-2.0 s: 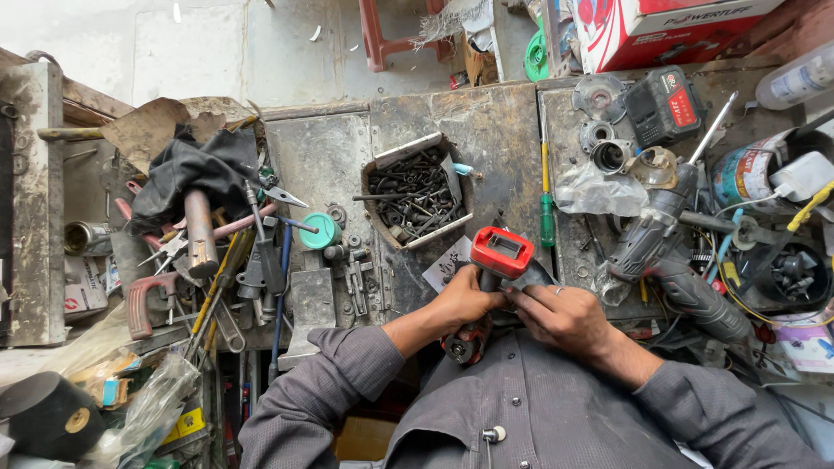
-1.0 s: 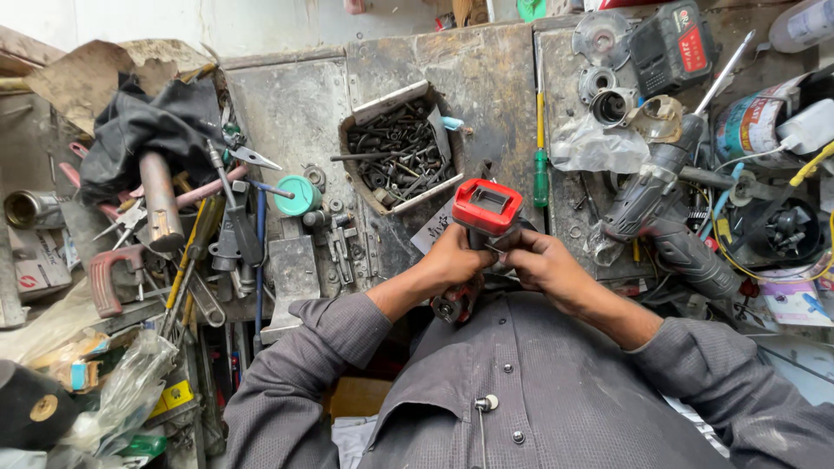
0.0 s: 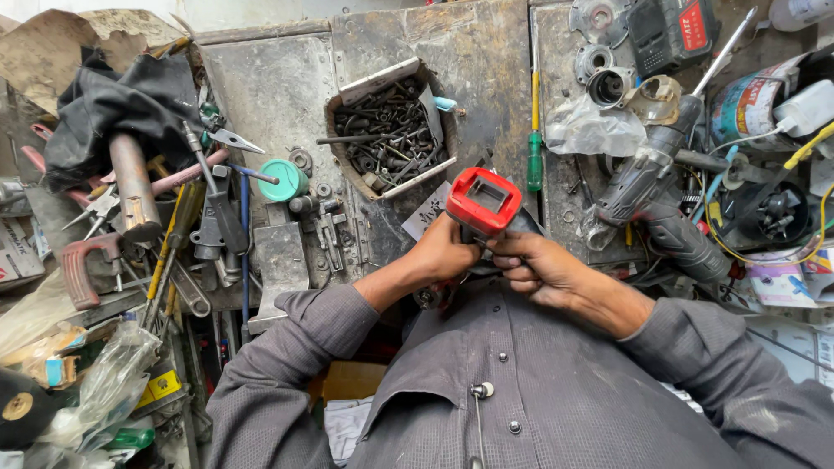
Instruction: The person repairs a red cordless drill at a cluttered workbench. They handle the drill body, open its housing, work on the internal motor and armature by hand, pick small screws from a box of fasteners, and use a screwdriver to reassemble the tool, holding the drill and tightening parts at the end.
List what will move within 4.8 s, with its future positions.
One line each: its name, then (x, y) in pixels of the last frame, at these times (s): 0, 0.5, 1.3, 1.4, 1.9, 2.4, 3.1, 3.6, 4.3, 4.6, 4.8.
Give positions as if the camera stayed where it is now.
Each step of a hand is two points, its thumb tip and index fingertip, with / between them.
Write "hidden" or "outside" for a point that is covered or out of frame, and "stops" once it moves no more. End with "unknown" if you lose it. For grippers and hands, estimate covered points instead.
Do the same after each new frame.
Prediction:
red cordless drill: (470, 231) (472, 223) (470, 214) (471, 215) (466, 225) (466, 222) (462, 217) (473, 224) (471, 221) (467, 228) (466, 230)
left hand: (482, 247)/(495, 218) (489, 242)/(500, 216) (490, 232)/(493, 216) (493, 235)/(495, 216) (489, 243)/(495, 212) (489, 238)/(492, 216) (486, 231)/(489, 209) (488, 238)/(496, 215) (493, 240)/(500, 214) (494, 248)/(499, 229) (496, 249)/(503, 228)
right hand: (496, 246)/(496, 243) (498, 242)/(499, 234) (512, 244)/(499, 227) (511, 246)/(495, 226) (498, 255)/(491, 239) (503, 237)/(502, 236) (496, 247)/(491, 233) (502, 238)/(505, 238) (508, 253)/(490, 229) (509, 257)/(491, 235) (499, 253)/(496, 241)

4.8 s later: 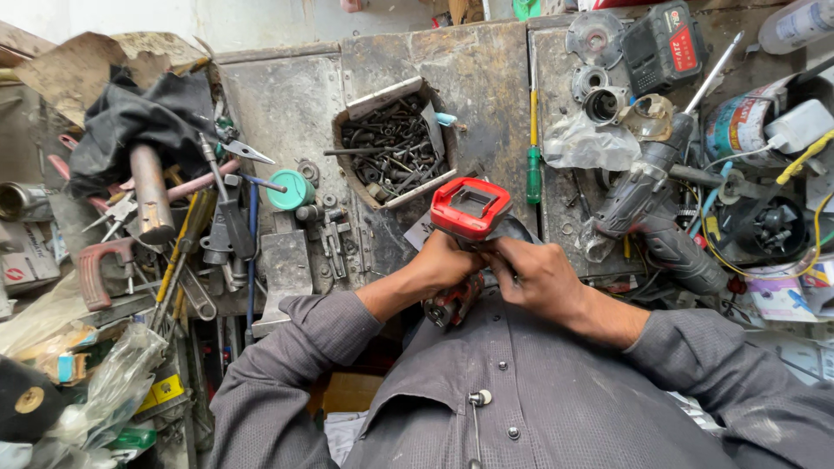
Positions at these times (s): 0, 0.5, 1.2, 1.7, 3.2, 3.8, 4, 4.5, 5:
blue-handled screwdriver: (511, 270) (520, 264) (518, 269) (517, 272) hidden (518, 264) (526, 258) (522, 263) (530, 267)
left hand: (493, 258)/(499, 238) (491, 253)/(494, 228) (490, 260)/(492, 248) (489, 262)/(493, 246) (489, 261)/(493, 237) (492, 256)/(492, 234) (489, 249)/(482, 235) (487, 258)/(488, 243) (491, 256)/(496, 227)
right hand: (494, 261)/(491, 250) (504, 251)/(504, 256) (497, 262)/(498, 254) (495, 256)/(500, 264) (492, 256)/(501, 264) (504, 265)/(495, 254) (509, 265)/(505, 242) (519, 280)/(498, 251) (518, 273)/(501, 247)

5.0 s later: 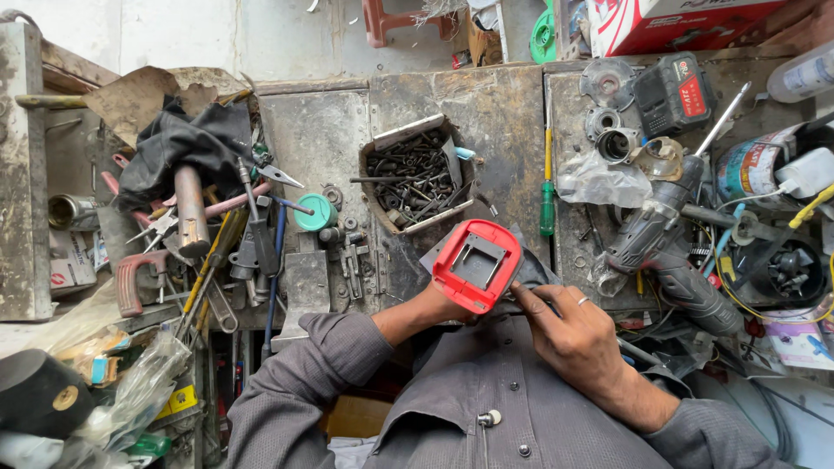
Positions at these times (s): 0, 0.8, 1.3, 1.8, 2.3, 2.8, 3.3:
blue-handled screwdriver: (542, 304) (510, 280) hidden hidden hidden hidden hidden
left hand: (503, 290)/(509, 261) (507, 278)/(497, 270) (505, 296)/(506, 277) (502, 302)/(500, 298) (503, 301)/(505, 281) (508, 306)/(507, 275) (508, 289)/(510, 263)
right hand: (530, 308)/(514, 283) (527, 295)/(519, 276) (530, 304)/(519, 286) (524, 321)/(519, 307) (502, 301)/(500, 317) (517, 302)/(525, 315) (515, 307)/(522, 305)

